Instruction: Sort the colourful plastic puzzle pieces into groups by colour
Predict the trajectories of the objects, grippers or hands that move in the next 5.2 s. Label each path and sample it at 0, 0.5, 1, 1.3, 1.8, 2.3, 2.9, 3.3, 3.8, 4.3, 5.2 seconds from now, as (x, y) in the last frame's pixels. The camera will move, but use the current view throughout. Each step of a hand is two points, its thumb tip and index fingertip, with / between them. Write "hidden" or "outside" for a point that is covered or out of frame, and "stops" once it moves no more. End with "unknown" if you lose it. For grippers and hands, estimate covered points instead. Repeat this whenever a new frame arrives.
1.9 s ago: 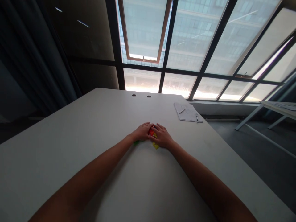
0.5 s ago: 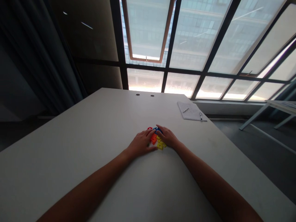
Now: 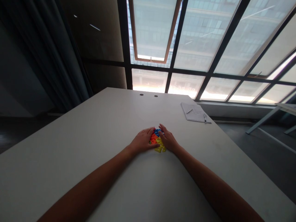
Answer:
pile of colourful plastic puzzle pieces: (156, 140) (156, 139) (151, 137) (149, 136) (133, 133) (127, 130) (126, 131) (125, 129) (124, 129) (123, 129) (120, 131)
left hand: (159, 145)/(156, 128) (160, 145)/(157, 128) (174, 146)/(171, 132) (167, 142)/(166, 132) (149, 133)/(149, 126) (141, 129)/(142, 124) (146, 139)/(147, 131) (141, 135)/(142, 129) (142, 136)/(142, 130) (139, 134)/(140, 130) (154, 164)/(155, 142)
right hand: (159, 132)/(159, 124) (164, 127)/(161, 124) (174, 125)/(172, 123) (172, 127)/(170, 123) (171, 132)/(166, 128) (170, 134)/(163, 129) (167, 133)/(162, 130) (166, 133)/(162, 130) (166, 132)/(162, 130) (166, 133)/(162, 130) (166, 152)/(160, 143)

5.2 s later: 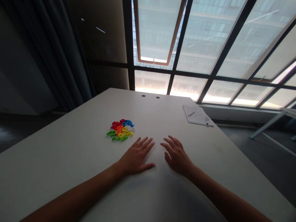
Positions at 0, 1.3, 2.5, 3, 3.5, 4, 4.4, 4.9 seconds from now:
pile of colourful plastic puzzle pieces: (121, 130) (121, 130) (121, 130) (121, 130) (125, 130) (125, 130) (128, 131) (139, 140)
left hand: (155, 166)/(156, 144) (152, 165)/(154, 147) (152, 165)/(153, 146) (135, 130)/(133, 119) (133, 127)/(132, 120) (132, 129)/(131, 122) (136, 130)/(134, 123) (146, 142)/(146, 132)
right hand: (167, 155)/(161, 145) (160, 161)/(161, 146) (160, 162)/(161, 146) unknown

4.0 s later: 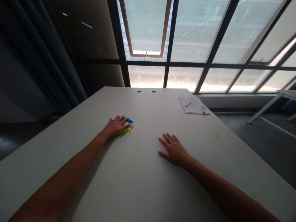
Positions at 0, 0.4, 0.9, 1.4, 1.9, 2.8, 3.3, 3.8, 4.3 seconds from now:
pile of colourful plastic puzzle pieces: (123, 126) (125, 127) (137, 134) (153, 150) (155, 159) (153, 161) stops
red plastic puzzle piece: hidden hidden hidden hidden hidden (156, 143) (156, 143) (156, 143) (162, 139)
left hand: (130, 125)/(128, 118) (133, 126)/(131, 119) (143, 136)/(144, 126) (160, 157)/(163, 141) (163, 165)/(167, 149) (142, 139)/(145, 139) (141, 144)/(143, 143) stops

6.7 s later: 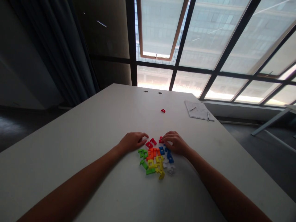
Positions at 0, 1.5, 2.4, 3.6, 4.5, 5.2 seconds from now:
red plastic puzzle piece: (161, 140) (164, 114) (164, 111) stops
red plastic puzzle piece: (153, 141) (153, 141) (153, 141) (167, 125) (160, 115) (160, 112)
right hand: (165, 142)/(160, 143) (163, 118)/(164, 114) (164, 127)/(163, 123) (169, 132)/(165, 127) (161, 118)/(159, 116) (155, 117)/(159, 112)

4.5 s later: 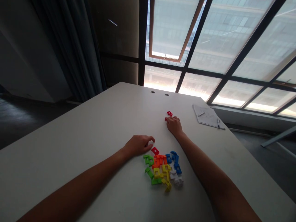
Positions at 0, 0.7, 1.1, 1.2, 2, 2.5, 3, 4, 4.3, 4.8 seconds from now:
red plastic puzzle piece: (155, 150) (155, 150) (155, 150) (155, 150) (155, 150) (164, 136) (169, 124) (169, 117) stops
right hand: (168, 121)/(166, 119) (162, 120)/(166, 115) (164, 122)/(167, 117) (165, 124)/(166, 121) (160, 155)/(155, 155) (166, 144)/(162, 139) (172, 128)/(168, 124) (170, 121)/(168, 117) (170, 121)/(168, 117) (172, 125)/(170, 121)

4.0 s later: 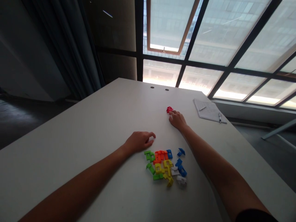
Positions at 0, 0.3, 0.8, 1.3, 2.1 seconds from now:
blue plastic puzzle piece: (181, 152) (181, 152) (181, 152) (181, 152) (189, 147)
right hand: (170, 117)/(169, 112) (170, 117)/(168, 112) (172, 121)/(170, 117) (186, 146)/(180, 145) (187, 148)/(181, 146)

